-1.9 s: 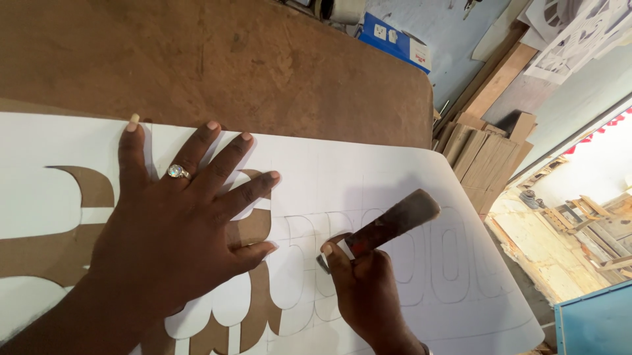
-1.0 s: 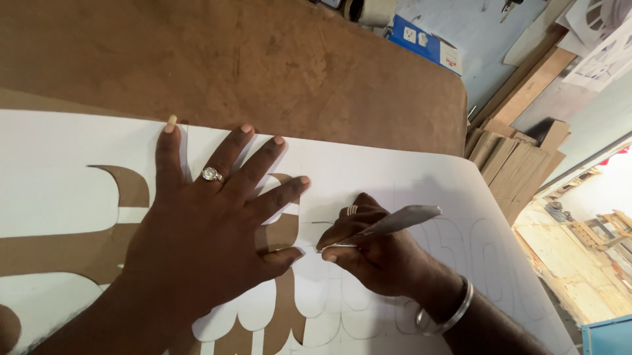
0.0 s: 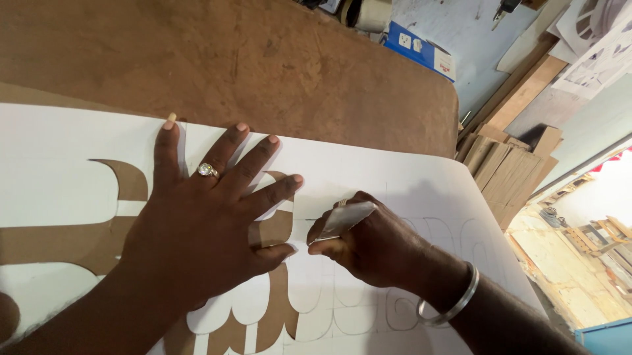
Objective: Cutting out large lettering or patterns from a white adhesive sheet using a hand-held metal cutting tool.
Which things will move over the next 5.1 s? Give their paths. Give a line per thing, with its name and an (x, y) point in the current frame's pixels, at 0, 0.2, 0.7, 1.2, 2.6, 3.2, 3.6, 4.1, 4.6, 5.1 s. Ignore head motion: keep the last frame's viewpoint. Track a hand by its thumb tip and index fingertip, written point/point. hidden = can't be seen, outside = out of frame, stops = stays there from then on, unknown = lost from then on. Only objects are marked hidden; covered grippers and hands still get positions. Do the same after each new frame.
flat metal cutting blade: (341, 222) (346, 218) (365, 215) (378, 221) (403, 289) (411, 328) (411, 286) (411, 280) (409, 266) (406, 273)
right hand: (308, 257)/(313, 251) (311, 254)/(319, 249) (317, 247)/(319, 248) (325, 247)/(329, 250) (341, 279)/(334, 270) (354, 301)/(354, 296) (356, 270)/(353, 268) (352, 268)/(353, 266) (351, 267)/(350, 269) (349, 283)/(348, 281)

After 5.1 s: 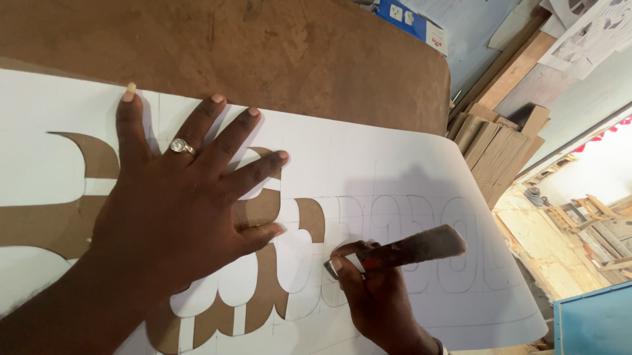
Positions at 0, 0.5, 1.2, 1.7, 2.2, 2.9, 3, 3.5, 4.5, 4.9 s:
flat metal cutting blade: (395, 253) (396, 259) (393, 266) (391, 284) (405, 276) (392, 264) (390, 260) (386, 266) (375, 295) (372, 299)
left hand: (278, 230)/(274, 154) (279, 231)/(277, 154) (279, 232)/(280, 154) (278, 233)/(279, 153) (279, 232)/(279, 154) (280, 242)/(276, 154) (281, 245)/(276, 155) (280, 245)/(273, 157) (275, 247)/(269, 154) (274, 245)/(269, 154)
right hand: (337, 263)/(337, 261) (341, 271)/(337, 267) (342, 279)/(340, 277) (338, 289)/(341, 283) (341, 272)/(339, 266) (328, 252)/(328, 250) (325, 251)/(324, 252) (320, 256)/(322, 257) (317, 274)/(315, 280) (319, 274)/(314, 284)

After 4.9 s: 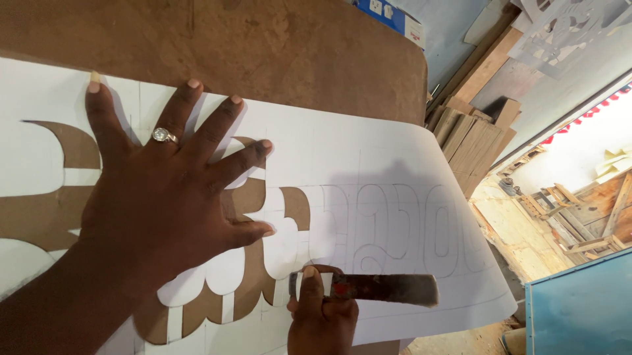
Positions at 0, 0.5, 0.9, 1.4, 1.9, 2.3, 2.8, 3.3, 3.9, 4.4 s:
flat metal cutting blade: (362, 287) (359, 291) (357, 287) (403, 309) (429, 277) (409, 233) (413, 242) (391, 237) (361, 211) (353, 199)
white sheet with cut-out lettering: (237, 210) (237, 210) (237, 210) (237, 210) (221, 155) (199, 102) (214, 93) (195, 96) (169, 113) (165, 113)
left hand: (268, 234)/(261, 143) (268, 234)/(261, 144) (269, 231)/(261, 141) (197, 143)/(160, 67) outside (314, 113)/(318, 85) (351, 251)/(339, 248) (321, 281)/(311, 245) (214, 332)/(178, 249) (217, 328)/(178, 247)
right hand: (311, 264)/(305, 275) (310, 267)/(301, 276) (307, 268)/(302, 276) (362, 288)/(367, 275) (376, 264)/(360, 244) (382, 232)/(340, 210) (377, 246)/(340, 201) (332, 248)/(319, 234) (285, 214)/(284, 209) (277, 205)/(278, 206)

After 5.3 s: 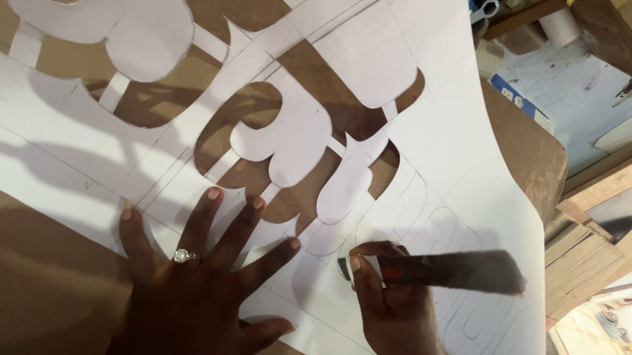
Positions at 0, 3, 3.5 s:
flat metal cutting blade: (431, 270) (384, 279) (319, 230)
white sheet with cut-out lettering: (316, 140) (256, 147) (253, 157)
left hand: (292, 326)/(286, 245) (35, 166)/outside (143, 232)/(140, 113)
right hand: (355, 263)/(356, 259) (301, 278)/(298, 262) (239, 257)/(237, 246)

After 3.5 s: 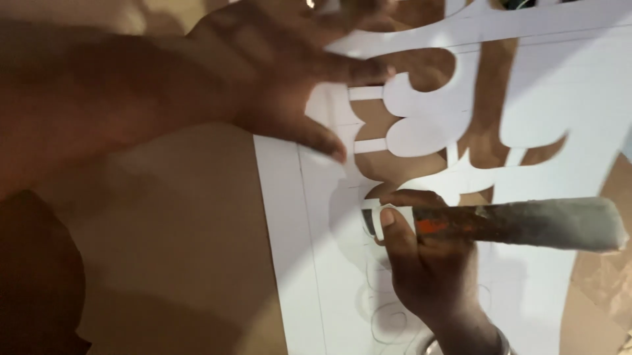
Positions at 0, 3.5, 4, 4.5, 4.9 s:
flat metal cutting blade: (484, 223) (474, 298) (450, 338) outside outside
white sheet with cut-out lettering: (434, 138) (441, 166) (459, 160) (446, 164) (457, 157)
left hand: (337, 158)/(384, 65) (319, 189)/(391, 98) (329, 188)/(398, 102) (331, 187)/(390, 107) (350, 182)/(422, 98)
right hand: (391, 215)/(388, 206) (446, 293)/(440, 268) unknown

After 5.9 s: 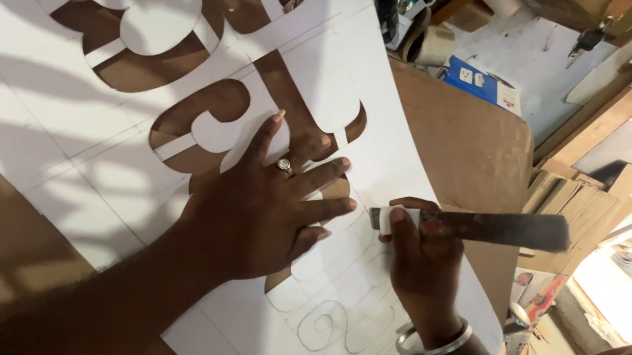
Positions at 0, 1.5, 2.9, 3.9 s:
flat metal cutting blade: (466, 226) (454, 215) (460, 223) (452, 179)
right hand: (398, 210)/(392, 207) (383, 207)/(375, 220) (392, 213)/(387, 217) (390, 197)/(392, 198)

